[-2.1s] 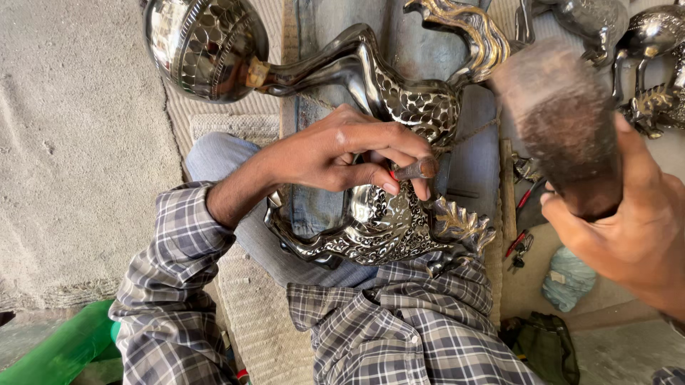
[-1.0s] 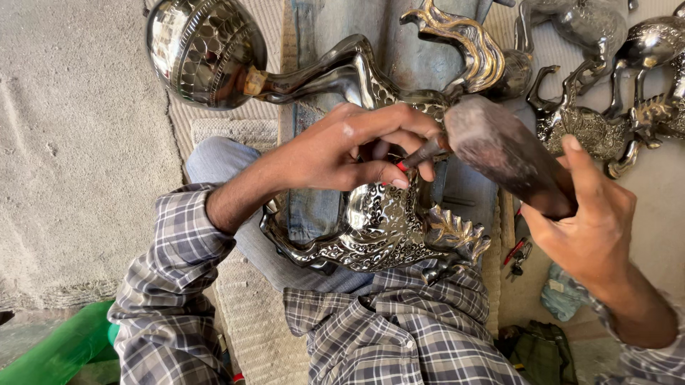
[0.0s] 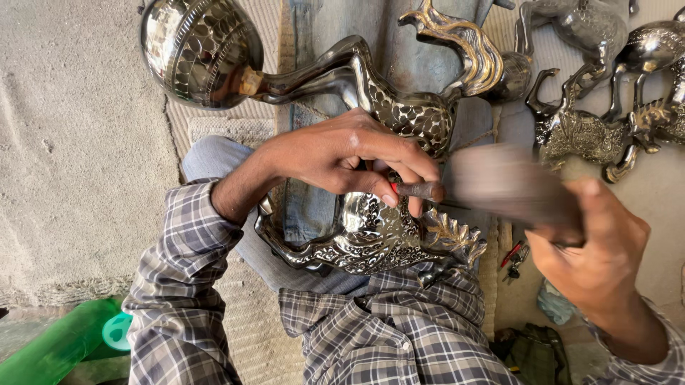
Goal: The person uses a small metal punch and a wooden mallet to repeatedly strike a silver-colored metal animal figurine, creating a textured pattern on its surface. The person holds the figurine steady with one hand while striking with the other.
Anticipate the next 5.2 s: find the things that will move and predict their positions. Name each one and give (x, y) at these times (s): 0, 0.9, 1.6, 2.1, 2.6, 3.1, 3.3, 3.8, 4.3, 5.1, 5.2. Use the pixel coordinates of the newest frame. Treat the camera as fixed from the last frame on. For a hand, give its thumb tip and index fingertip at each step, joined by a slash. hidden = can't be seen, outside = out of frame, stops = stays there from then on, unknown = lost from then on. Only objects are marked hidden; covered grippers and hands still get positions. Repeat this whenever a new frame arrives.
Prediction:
dark wooden mallet: (516, 195) (517, 196) (510, 193) (578, 185) (563, 196) (551, 157) (570, 130) (603, 106) (478, 122) (459, 152) (507, 110)
small metal punch with red band: (416, 190) (417, 192) (417, 181) (424, 126) (451, 166) (410, 151) (405, 149) (405, 158) (410, 159) (400, 172) (415, 161)
left hand: (398, 205)/(439, 181) (399, 203)/(439, 184) (407, 194)/(446, 174) (409, 157)/(441, 109) (431, 184)/(468, 151) (409, 177)/(422, 125) (402, 177)/(417, 124) (398, 176)/(418, 132) (401, 180)/(421, 134) (403, 184)/(420, 158) (406, 182)/(424, 141)
right hand: (529, 213)/(567, 183) (555, 212)/(588, 172) (553, 209)/(582, 178) (501, 204)/(560, 173) (482, 221)/(511, 207) (493, 209)/(532, 184) (510, 192)/(575, 146) (541, 161)/(614, 103) (514, 167)/(549, 105) (519, 163)/(495, 124) (522, 167)/(556, 88)

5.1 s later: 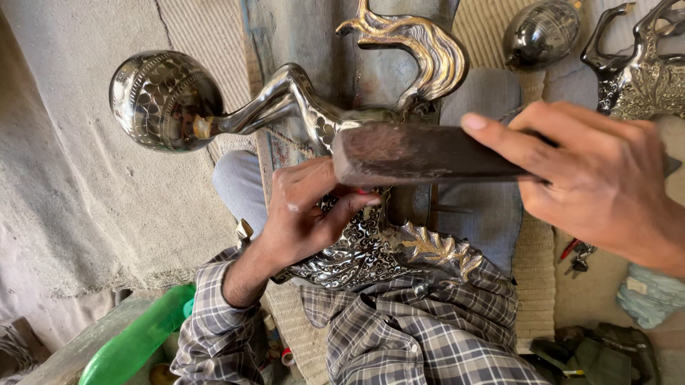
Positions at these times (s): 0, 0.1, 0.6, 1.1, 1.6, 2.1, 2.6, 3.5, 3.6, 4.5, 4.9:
dark wooden mallet: (444, 154) (480, 108) (445, 142) (454, 130) (524, 90) (524, 136) (556, 145) (507, 157) (507, 158) (602, 96) (444, 133)
small metal punch with red band: (364, 189) (374, 178) (369, 182) (366, 176) (305, 161) (326, 184) (319, 178) hidden hidden (369, 168) (370, 172)
left hand: (373, 199)/(379, 174) (370, 199)/(377, 159) (370, 196)/(380, 157) (368, 190)/(371, 145) (300, 172)/(300, 145) (302, 188)/(322, 175) (272, 186)/(317, 165) (300, 219)/(354, 196) (302, 201)/(348, 185) (373, 186)/(381, 140) (378, 189)/(387, 149)
right hand: (528, 156)/(473, 123) (515, 168)/(523, 82) (524, 155)/(486, 104) (525, 150)/(506, 82) (483, 154)/(512, 109) (476, 163)/(500, 111) (515, 138)/(545, 116) (480, 193)/(484, 159) (478, 193)/(482, 161) (543, 176)/(577, 137) (512, 159)/(519, 103)

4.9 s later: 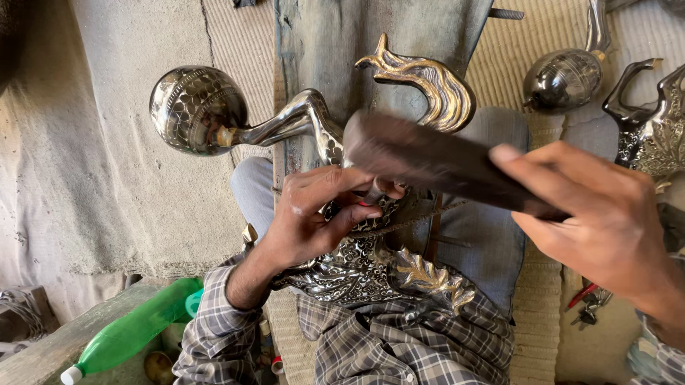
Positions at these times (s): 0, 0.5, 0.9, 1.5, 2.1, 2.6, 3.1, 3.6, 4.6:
dark wooden mallet: (449, 166) (447, 157) (436, 157) (442, 149) (451, 167) (540, 110) (604, 243) (615, 305) (497, 253)
small metal punch with red band: (372, 195) (373, 189) (374, 190) (380, 184) (378, 191) (387, 187) (409, 197) (416, 230) (409, 242)
left hand: (379, 212)/(390, 176) (374, 203)/(385, 165) (377, 206)/(386, 171) (380, 206)/(389, 168) (381, 210)/(386, 172) (380, 211)/(389, 169) (397, 221)/(425, 178) (391, 238)/(430, 227) (388, 247)/(427, 238)
right hand: (515, 199)/(523, 147) (505, 205)/(495, 145) (502, 200)/(492, 137) (507, 188)/(490, 130) (513, 201)/(513, 126) (522, 203)/(536, 121) (500, 248)/(555, 223) (517, 283)/(592, 280) (510, 268)/(568, 269)

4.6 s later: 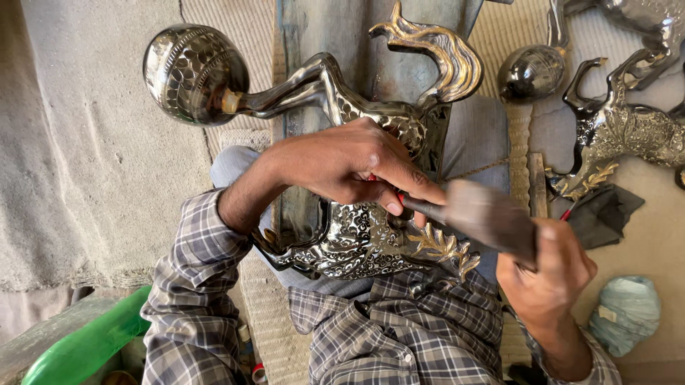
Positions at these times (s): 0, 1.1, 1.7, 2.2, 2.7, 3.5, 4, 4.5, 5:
dark wooden mallet: (495, 222) (494, 227) (607, 259) (528, 214) (594, 277) (487, 199) (577, 180) (523, 190) (486, 202)
small metal punch with red band: (424, 207) (417, 205) (433, 195) (436, 186) (432, 200) (436, 192) (439, 193) (439, 193) (433, 196)
left hand: (401, 215)/(444, 201) (399, 209)/(443, 204) (407, 203)/(451, 186) (421, 196)/(456, 184) (407, 207)/(449, 194) (411, 199)/(453, 183) (409, 203)/(454, 181) (411, 200)/(457, 183) (416, 207)/(454, 187)
right hand: (504, 238)/(564, 227) (523, 233)/(557, 221) (520, 231)/(578, 225) (488, 233)/(535, 218) (517, 239)/(591, 228) (492, 228)/(533, 202) (494, 219)/(525, 204) (496, 217)/(551, 181) (499, 226)/(546, 196)

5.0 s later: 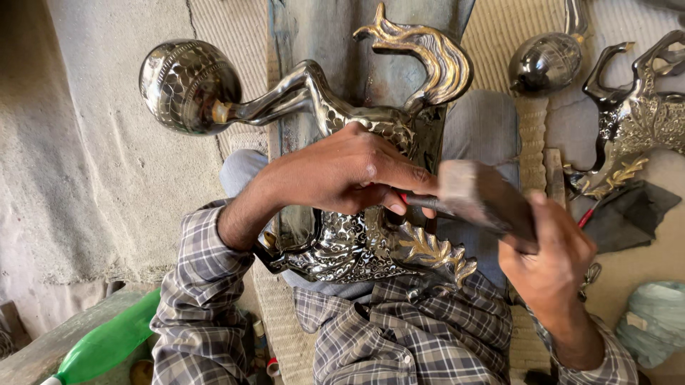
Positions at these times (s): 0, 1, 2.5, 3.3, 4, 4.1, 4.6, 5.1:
dark wooden mallet: (488, 205) (513, 174) (436, 140) (410, 134) (428, 147) (437, 105) (438, 150) (581, 193)
small metal punch with red band: (424, 201) (354, 175) hidden (358, 180) (367, 171) (369, 170) (362, 182) (422, 178)
left hand: (407, 213)/(445, 192) (370, 185)/(351, 150) (368, 183)/(347, 169) (363, 192)/(358, 179) (374, 183)/(375, 164) (373, 183)/(367, 154) (374, 185)/(372, 171) (403, 189)/(431, 160)
right hand: (503, 229)/(551, 199) (498, 215)/(536, 177) (538, 150)/(482, 112) (509, 143)/(454, 102) (513, 150)/(492, 94) (521, 143)/(479, 103) (519, 167)/(492, 113) (498, 234)/(534, 214)

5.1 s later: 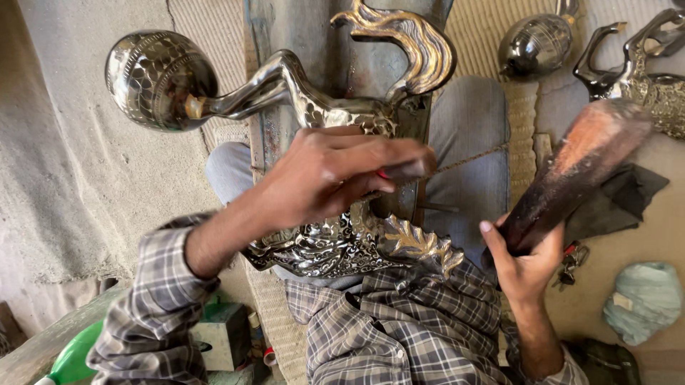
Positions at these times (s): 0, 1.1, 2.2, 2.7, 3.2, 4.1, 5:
dark wooden mallet: (569, 180) (489, 202) (522, 206) (490, 206) (535, 158) (454, 148) (464, 159)
small metal punch with red band: (407, 170) (414, 187) (420, 185) (420, 198) (357, 145) (369, 155) (362, 160)
left hand: (389, 181)/(415, 152) (385, 194)/(438, 172) (391, 189)/(440, 175) (384, 190)/(431, 186) (358, 170)/(368, 121) (362, 177)/(383, 136) (356, 176)/(380, 143)
right hand: (487, 222)/(522, 202) (505, 231)/(535, 214) (515, 231)/(566, 201) (500, 222)/(535, 203) (479, 206)/(533, 164) (507, 186)/(521, 124) (532, 181)/(521, 126)

